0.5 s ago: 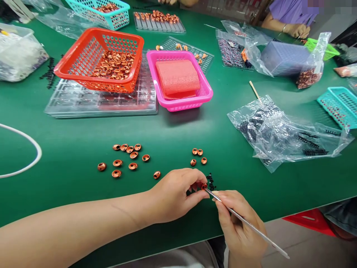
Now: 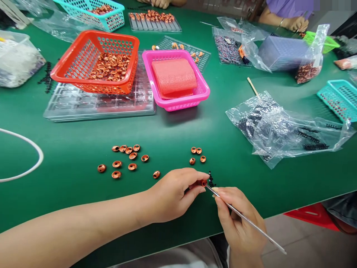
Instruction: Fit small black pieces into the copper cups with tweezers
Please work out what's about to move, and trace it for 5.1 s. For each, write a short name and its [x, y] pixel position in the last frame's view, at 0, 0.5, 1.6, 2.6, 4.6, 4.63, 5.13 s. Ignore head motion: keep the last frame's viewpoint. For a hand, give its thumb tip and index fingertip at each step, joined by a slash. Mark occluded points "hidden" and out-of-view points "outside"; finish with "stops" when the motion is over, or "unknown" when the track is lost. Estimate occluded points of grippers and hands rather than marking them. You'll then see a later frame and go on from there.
metal tweezers: [246, 219] [247, 220] [242, 220] [242, 218] [257, 243] [245, 241] [226, 242]
copper cup: [204, 182] [204, 184] [202, 182] [202, 182] [209, 193] [209, 194] [209, 204]
left hand: [164, 187]/[172, 181] [163, 186]/[170, 183] [163, 184]/[167, 184] [163, 186]/[166, 184] [167, 198]/[172, 193] [168, 199]/[172, 195] [168, 207]/[174, 208]
right hand: [179, 202]/[179, 197] [179, 202]/[180, 196] [179, 203]/[178, 199] [179, 203]/[178, 198] [194, 211]/[189, 204] [190, 211]/[185, 204] [176, 218]/[168, 209]

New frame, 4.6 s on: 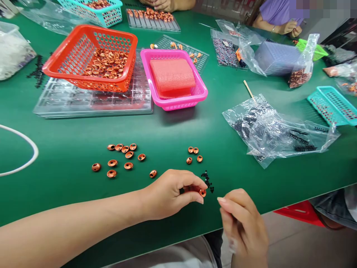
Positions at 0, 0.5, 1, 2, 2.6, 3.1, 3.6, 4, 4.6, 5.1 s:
metal tweezers: [234, 234] [218, 237] [215, 237] [254, 208] [262, 220] [258, 212] [263, 202] [257, 201] [232, 188] [230, 187]
copper cup: [202, 192] [203, 202] [202, 204] [202, 200] [157, 170] [158, 168] [158, 166] stops
copper cup: [189, 161] [189, 161] [189, 161] [189, 161] [189, 161] [190, 161] [190, 165] [190, 169] [189, 175] [189, 174]
left hand: [163, 197]/[167, 193] [163, 205]/[169, 206] [162, 205]/[169, 208] [164, 205]/[166, 203] [113, 171]/[112, 176] [149, 165]/[148, 162] [145, 166]/[145, 167] [143, 180]/[147, 187] [146, 180]/[151, 178] [147, 179]/[151, 178]
right hand: [185, 209]/[180, 202] [171, 216]/[163, 207] [174, 223]/[162, 209] [194, 198]/[194, 195] [209, 203]/[203, 202] [208, 203]/[202, 199] [208, 194]/[197, 184] [193, 192]/[189, 183] [176, 185]/[173, 181] [176, 186]/[172, 181]

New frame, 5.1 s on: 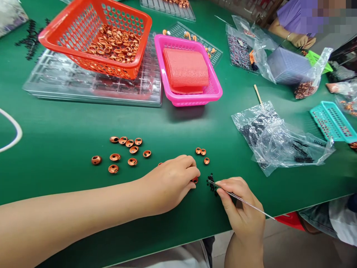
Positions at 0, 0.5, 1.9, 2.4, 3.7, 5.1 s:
metal tweezers: [241, 199] [244, 200] [241, 199] [248, 209] [253, 229] [232, 231]
copper cup: [195, 179] [195, 179] [195, 179] [196, 180] [206, 192] [202, 190]
left hand: [153, 181]/[157, 180] [152, 181]/[157, 181] [153, 182]/[156, 181] [155, 186]/[150, 178] [165, 191]/[167, 193] [166, 191]/[167, 190]
right hand: [181, 191]/[180, 187] [182, 193]/[183, 189] [181, 190]/[181, 186] [185, 195]/[186, 193] [188, 209]/[193, 210] [175, 209]/[178, 208]

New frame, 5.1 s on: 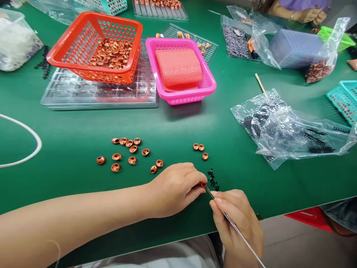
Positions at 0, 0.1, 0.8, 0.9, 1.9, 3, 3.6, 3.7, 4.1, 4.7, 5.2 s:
metal tweezers: [235, 226] [234, 226] [240, 227] [240, 227] [239, 227] [239, 228] [242, 227] [241, 227] [241, 227] [269, 219] [270, 220]
copper cup: [202, 184] [203, 184] [203, 184] [203, 184] [203, 184] [203, 185] [202, 186] [202, 186] [201, 189] [207, 190] [207, 192]
left hand: [164, 186]/[166, 185] [164, 185]/[166, 185] [165, 186]/[166, 186] [165, 186]/[167, 186] [165, 186]/[166, 186] [165, 185]/[166, 186] [165, 186]/[166, 186] [164, 186]/[166, 187] [163, 188]/[165, 191] [166, 192]/[167, 191] [167, 197]/[168, 194]
right hand: [175, 205]/[176, 203] [175, 205]/[175, 203] [178, 204]/[179, 203] [177, 204]/[179, 203] [177, 204]/[179, 202] [177, 204]/[178, 203] [178, 205]/[179, 202] [177, 205]/[179, 202] [178, 207]/[176, 204] [202, 203]/[208, 205] [203, 205]/[209, 206]

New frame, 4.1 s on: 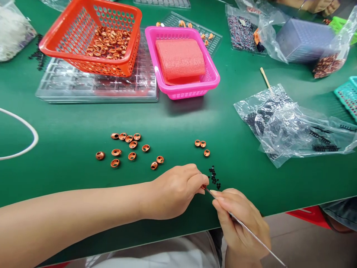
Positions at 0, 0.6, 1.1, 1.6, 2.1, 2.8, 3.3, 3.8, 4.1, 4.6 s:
metal tweezers: [245, 227] [276, 220] [277, 220] [263, 229] [258, 229] [272, 230] [276, 222] [270, 220] [275, 219] [267, 201]
copper cup: [204, 187] [210, 188] [210, 190] [209, 191] [209, 191] [200, 187] hidden hidden hidden hidden
copper cup: [207, 153] [207, 153] [207, 153] [207, 153] [207, 153] [207, 153] [207, 153] [208, 156] [206, 163] [205, 178]
left hand: [164, 186]/[166, 189] [168, 190]/[169, 188] [169, 194]/[170, 191] [167, 194]/[169, 194] [167, 193]/[169, 194] [154, 183]/[155, 187] [138, 162]/[139, 161] [167, 156]/[168, 153] [164, 165]/[165, 162] [162, 178]/[172, 174]
right hand: [180, 205]/[178, 202] [204, 201]/[211, 204] [206, 203]/[212, 204] [186, 205]/[189, 207] [184, 204]/[185, 205] [194, 206]/[199, 207] [197, 199]/[203, 199] [194, 200]/[200, 199] [197, 199]/[203, 198] [194, 186]/[195, 182]

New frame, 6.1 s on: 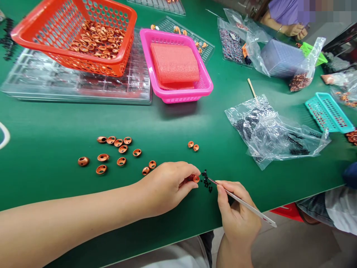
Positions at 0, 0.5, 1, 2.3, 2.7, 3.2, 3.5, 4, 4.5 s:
metal tweezers: [242, 202] [250, 214] [237, 218] [231, 222] [228, 222] [231, 227] [233, 227] [233, 225] [235, 222]
copper cup: [196, 179] [196, 179] [196, 182] [195, 182] [194, 182] [196, 184] [196, 185] [196, 184] [195, 187]
left hand: [155, 181]/[158, 181] [154, 183]/[158, 182] [156, 185]/[160, 184] [157, 184]/[161, 183] [156, 183]/[158, 185] [158, 186]/[161, 186] [159, 186]/[162, 186] [158, 187]/[162, 187] [157, 188]/[161, 193]
right hand: [180, 189]/[181, 186] [185, 197]/[188, 195] [174, 200]/[176, 198] [170, 201]/[171, 200] [169, 201]/[169, 201] [169, 202]/[171, 204] [171, 203]/[173, 203] [172, 202]/[173, 202] [174, 205]/[174, 204]

